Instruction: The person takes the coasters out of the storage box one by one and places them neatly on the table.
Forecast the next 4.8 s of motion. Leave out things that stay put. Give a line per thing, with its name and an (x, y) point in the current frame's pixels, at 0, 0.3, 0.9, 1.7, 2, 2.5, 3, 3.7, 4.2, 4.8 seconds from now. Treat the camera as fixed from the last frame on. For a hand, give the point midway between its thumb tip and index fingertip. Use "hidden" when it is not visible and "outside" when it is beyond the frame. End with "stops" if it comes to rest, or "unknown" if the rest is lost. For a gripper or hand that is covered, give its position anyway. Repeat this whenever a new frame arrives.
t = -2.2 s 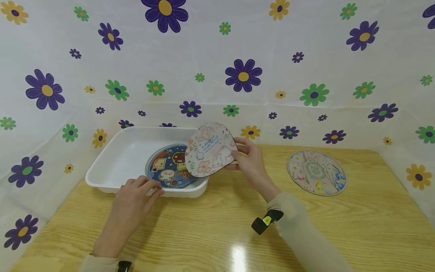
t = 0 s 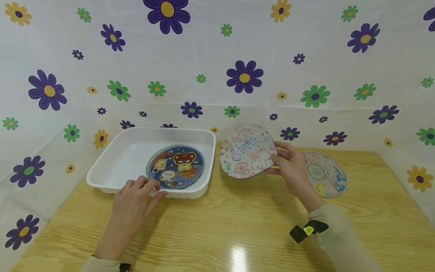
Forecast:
white round coaster with bunny and flower doodles: (247, 151) (252, 153) (255, 158) (256, 162) (258, 165) (260, 167) stops
right hand: (263, 147) (265, 149) (268, 152) (269, 156) (271, 157) (272, 158) (272, 160) stops

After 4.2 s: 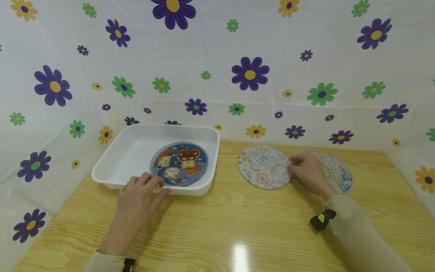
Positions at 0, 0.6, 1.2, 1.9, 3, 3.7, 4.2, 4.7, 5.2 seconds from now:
blue round coaster with cartoon toast: (179, 164) (179, 164) (179, 164) (179, 164) (179, 164) (179, 164) (179, 164) (163, 160) (165, 159)
white plastic storage box: (154, 157) (154, 157) (153, 157) (145, 156) (142, 155) stops
left hand: (164, 185) (164, 185) (163, 184) (152, 184) (148, 183) stops
right hand: (278, 160) (278, 159) (274, 160) (259, 160) (201, 151) (184, 150) (172, 150) (171, 158) (171, 158)

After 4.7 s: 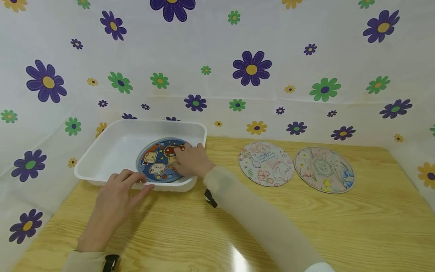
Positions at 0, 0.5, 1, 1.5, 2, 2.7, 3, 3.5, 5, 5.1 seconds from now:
blue round coaster with cartoon toast: (164, 160) (166, 160) (167, 157) (165, 157) (165, 155) (164, 152) (165, 152) (170, 151) (196, 154) (197, 155)
right hand: (171, 155) (170, 155) (175, 147) (173, 153) (169, 147) (167, 142) (170, 143) (179, 144) (206, 143) (209, 143)

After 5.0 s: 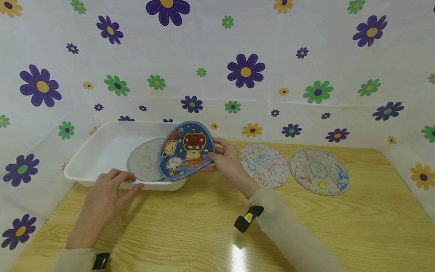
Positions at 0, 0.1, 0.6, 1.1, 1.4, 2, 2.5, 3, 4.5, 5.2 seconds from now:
blue round coaster with cartoon toast: (186, 151) (188, 151) (205, 150) (215, 148) (221, 149) (219, 156) (214, 160) (211, 163) stops
right hand: (202, 145) (204, 145) (220, 145) (231, 145) (235, 146) (231, 150) (226, 152) (223, 152) (220, 152) (215, 151)

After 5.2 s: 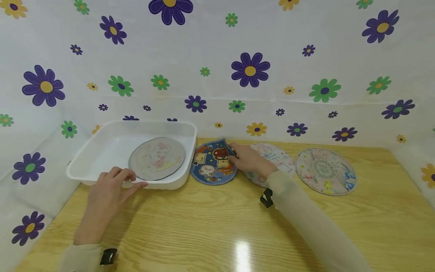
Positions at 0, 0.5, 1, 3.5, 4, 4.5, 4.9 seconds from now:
pastel round coaster with green central emblem: (325, 172) (325, 172) (325, 172) (334, 173) stops
right hand: (220, 151) (223, 155) (228, 158) (348, 167) (296, 158) (249, 167) (200, 160)

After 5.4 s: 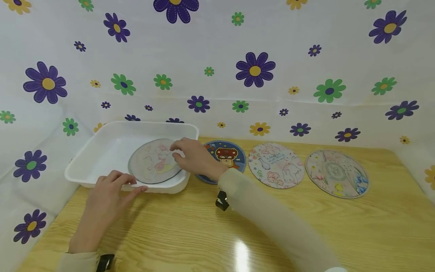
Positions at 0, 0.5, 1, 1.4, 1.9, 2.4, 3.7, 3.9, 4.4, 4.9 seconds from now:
right hand: (169, 153) (166, 152) (167, 158) (167, 160) (164, 154) (167, 147) (161, 151) (159, 150) (160, 148) (165, 146)

